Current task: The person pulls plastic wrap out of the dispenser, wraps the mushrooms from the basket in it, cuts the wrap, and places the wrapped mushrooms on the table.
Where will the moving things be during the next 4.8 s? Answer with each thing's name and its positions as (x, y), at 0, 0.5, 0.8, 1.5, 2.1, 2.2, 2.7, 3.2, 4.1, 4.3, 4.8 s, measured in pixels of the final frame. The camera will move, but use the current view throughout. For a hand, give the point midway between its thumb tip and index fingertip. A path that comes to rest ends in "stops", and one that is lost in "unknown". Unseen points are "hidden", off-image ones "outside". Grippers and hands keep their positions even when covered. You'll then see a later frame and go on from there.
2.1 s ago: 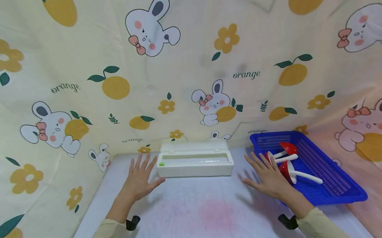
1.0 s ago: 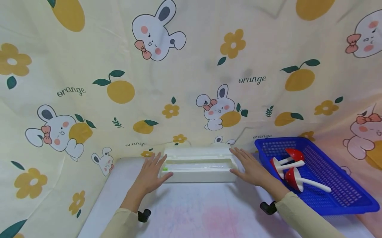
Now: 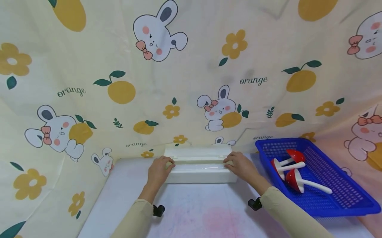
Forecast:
clear plastic wrap: (199, 166) (199, 165) (199, 164) (199, 162) (199, 160) (199, 160) (199, 158) (198, 156) (199, 152) stops
left hand: (178, 165) (176, 164) (174, 161) (173, 158) (173, 152) (173, 151) (171, 148) (170, 145) (169, 138) (169, 137) (168, 135)
right hand: (228, 165) (229, 163) (229, 161) (230, 153) (231, 150) (231, 150) (232, 147) (233, 144) (235, 136) (236, 135) (238, 132)

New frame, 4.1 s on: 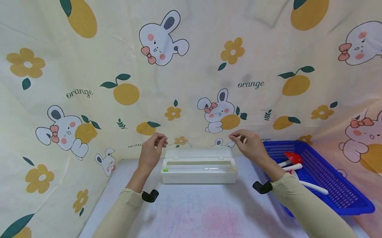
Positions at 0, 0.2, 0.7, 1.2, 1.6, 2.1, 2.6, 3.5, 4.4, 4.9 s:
clear plastic wrap: (199, 151) (198, 151) (199, 150) (199, 150) (200, 154) (201, 165) (203, 180) (202, 198) (200, 207) (202, 207)
left hand: (170, 138) (170, 138) (169, 135) (170, 135) (168, 143) (168, 162) (174, 188) (169, 220) (172, 222) (176, 219)
right hand: (234, 137) (234, 136) (236, 133) (238, 133) (241, 142) (245, 161) (252, 188) (239, 225) (235, 234) (237, 234)

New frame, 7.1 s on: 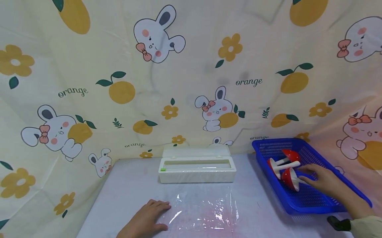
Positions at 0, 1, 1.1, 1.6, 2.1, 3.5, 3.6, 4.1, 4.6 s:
red-capped toy mushroom with white stem: (298, 180) (298, 180) (298, 180) (298, 180) (297, 169) (232, 173) (228, 176) (208, 194) (196, 199)
right hand: (301, 175) (308, 183) (309, 184) (309, 184) (310, 172) (245, 173) (240, 176) (220, 194) (208, 199)

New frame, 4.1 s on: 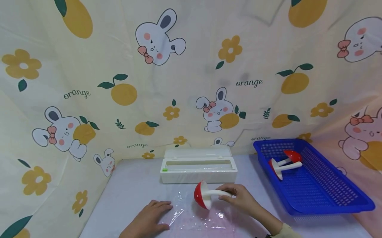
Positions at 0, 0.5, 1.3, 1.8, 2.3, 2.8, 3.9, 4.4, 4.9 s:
clear plastic wrap: (202, 212) (202, 212) (202, 212) (202, 212) (201, 210) (202, 209) (208, 204) (207, 195) (205, 193)
red-capped toy mushroom with white stem: (208, 194) (197, 199) (197, 201) (198, 202) (198, 201) (198, 200) (199, 198) stops
left hand: (177, 217) (177, 217) (175, 223) (175, 215) (183, 201) (189, 196) (193, 195) stops
right hand: (221, 194) (209, 199) (211, 200) (212, 202) (211, 201) (211, 199) (233, 223) (228, 203) (224, 188)

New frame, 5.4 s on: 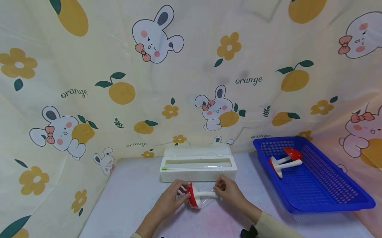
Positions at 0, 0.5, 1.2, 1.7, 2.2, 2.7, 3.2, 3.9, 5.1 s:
clear plastic wrap: (204, 190) (204, 189) (205, 185) (206, 181) (205, 176) (204, 174) (205, 172) (205, 169) (203, 159)
red-capped toy mushroom with white stem: (199, 194) (199, 193) (200, 188) (200, 183) (198, 179) (197, 177) (197, 174) (198, 168) (197, 150)
left hand: (194, 191) (191, 188) (193, 189) (194, 183) (192, 180) (194, 176) (195, 173) (194, 169) (192, 151)
right hand: (219, 188) (216, 195) (218, 191) (219, 184) (216, 178) (216, 177) (215, 179) (216, 171) (216, 151)

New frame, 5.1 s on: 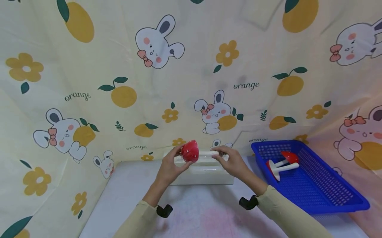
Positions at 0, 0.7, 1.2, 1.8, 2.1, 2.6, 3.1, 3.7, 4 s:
clear plastic wrap: (202, 161) (202, 157) (202, 157) (203, 173) (203, 180) (203, 185) (203, 186) (203, 174) (204, 168)
red-capped toy mushroom with white stem: (196, 153) (196, 147) (196, 148) (196, 174) (195, 185) (195, 191) (196, 189) (196, 176) (196, 167)
left hand: (192, 154) (192, 148) (191, 151) (192, 175) (192, 184) (192, 189) (193, 186) (191, 173) (192, 165)
right hand: (215, 154) (216, 148) (216, 147) (216, 177) (215, 188) (213, 194) (213, 194) (213, 181) (214, 171)

